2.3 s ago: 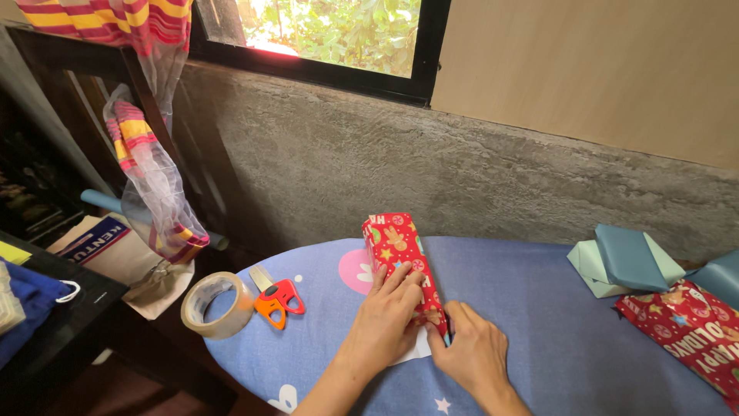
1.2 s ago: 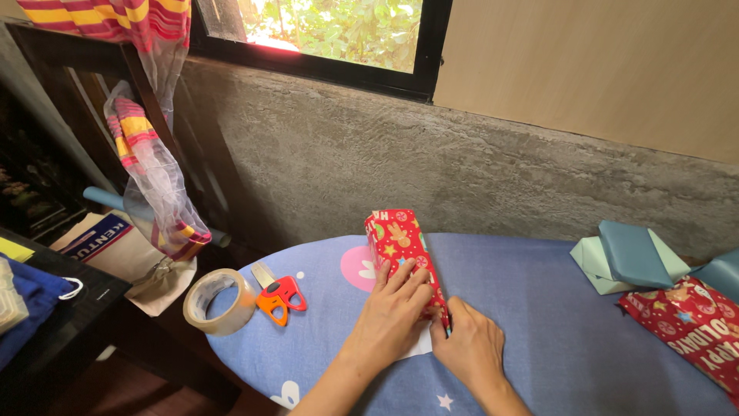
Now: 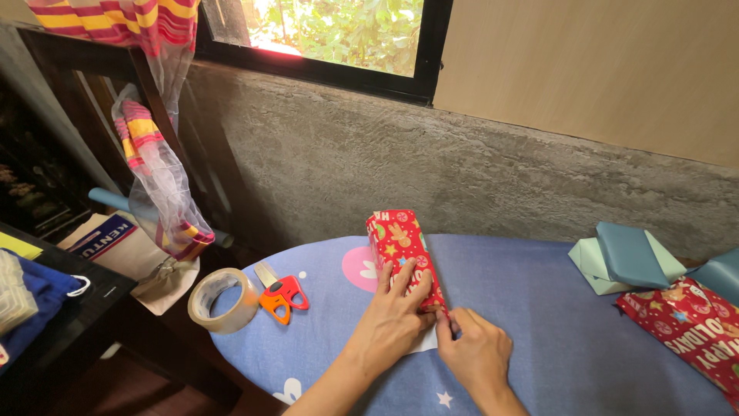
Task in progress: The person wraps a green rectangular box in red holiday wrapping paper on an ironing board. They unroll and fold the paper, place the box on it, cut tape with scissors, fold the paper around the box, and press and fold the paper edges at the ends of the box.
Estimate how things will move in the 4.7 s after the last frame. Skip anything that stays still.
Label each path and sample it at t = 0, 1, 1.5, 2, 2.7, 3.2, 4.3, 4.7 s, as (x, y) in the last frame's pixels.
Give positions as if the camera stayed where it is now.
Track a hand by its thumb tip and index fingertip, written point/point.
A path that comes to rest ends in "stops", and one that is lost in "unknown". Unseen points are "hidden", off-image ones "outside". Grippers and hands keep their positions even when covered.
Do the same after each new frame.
left hand: (430, 325)/(431, 318) (427, 328)/(428, 322) (431, 329)/(429, 319) (415, 321)/(419, 318) (390, 315)/(377, 299) (387, 316)/(375, 300) (383, 317)/(376, 315) (384, 317)/(376, 315)
right hand: (442, 313)/(453, 327) (441, 309)/(446, 314) (457, 351)/(466, 360) (425, 316)/(415, 261) (412, 317)/(393, 278) (397, 312)/(389, 277) (390, 312)/(388, 276) (390, 311)/(388, 275)

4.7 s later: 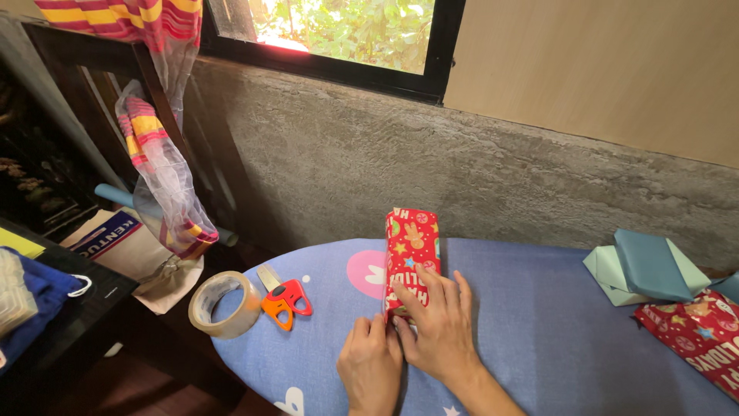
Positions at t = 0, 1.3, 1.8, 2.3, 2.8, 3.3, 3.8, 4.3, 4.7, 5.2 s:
left hand: (391, 325)/(383, 323) (385, 346)/(380, 353) (384, 348)/(380, 356) (390, 331)/(384, 318) (394, 335)/(387, 317) (388, 345)/(379, 337) (397, 339)/(394, 331) (403, 349)/(400, 328) (371, 320)/(369, 305) (380, 332)/(382, 305)

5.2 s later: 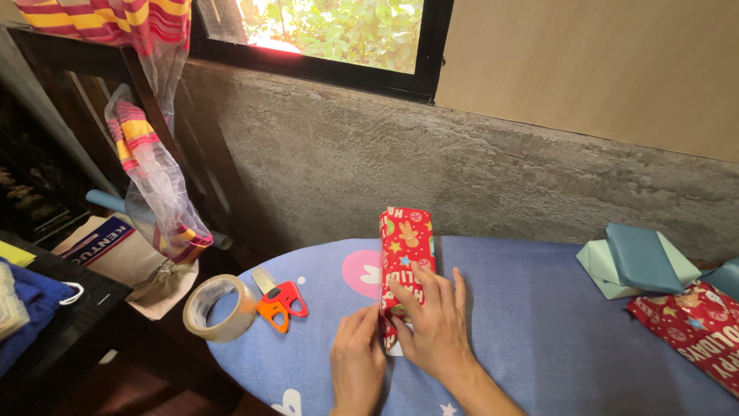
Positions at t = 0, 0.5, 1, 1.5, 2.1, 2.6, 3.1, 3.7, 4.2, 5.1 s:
left hand: (375, 331)/(377, 304) (381, 343)/(372, 305) (384, 321)/(378, 305) (392, 314)/(379, 298) (395, 316)/(381, 297) stops
right hand: (395, 321)/(393, 280) (397, 320)/(395, 280) (396, 321)/(394, 280) (406, 325)/(394, 280) (402, 325)/(393, 281) (403, 329)/(394, 282) (410, 325)/(395, 279) (410, 331)/(402, 323) (416, 333)/(413, 328) (407, 315)/(408, 287)

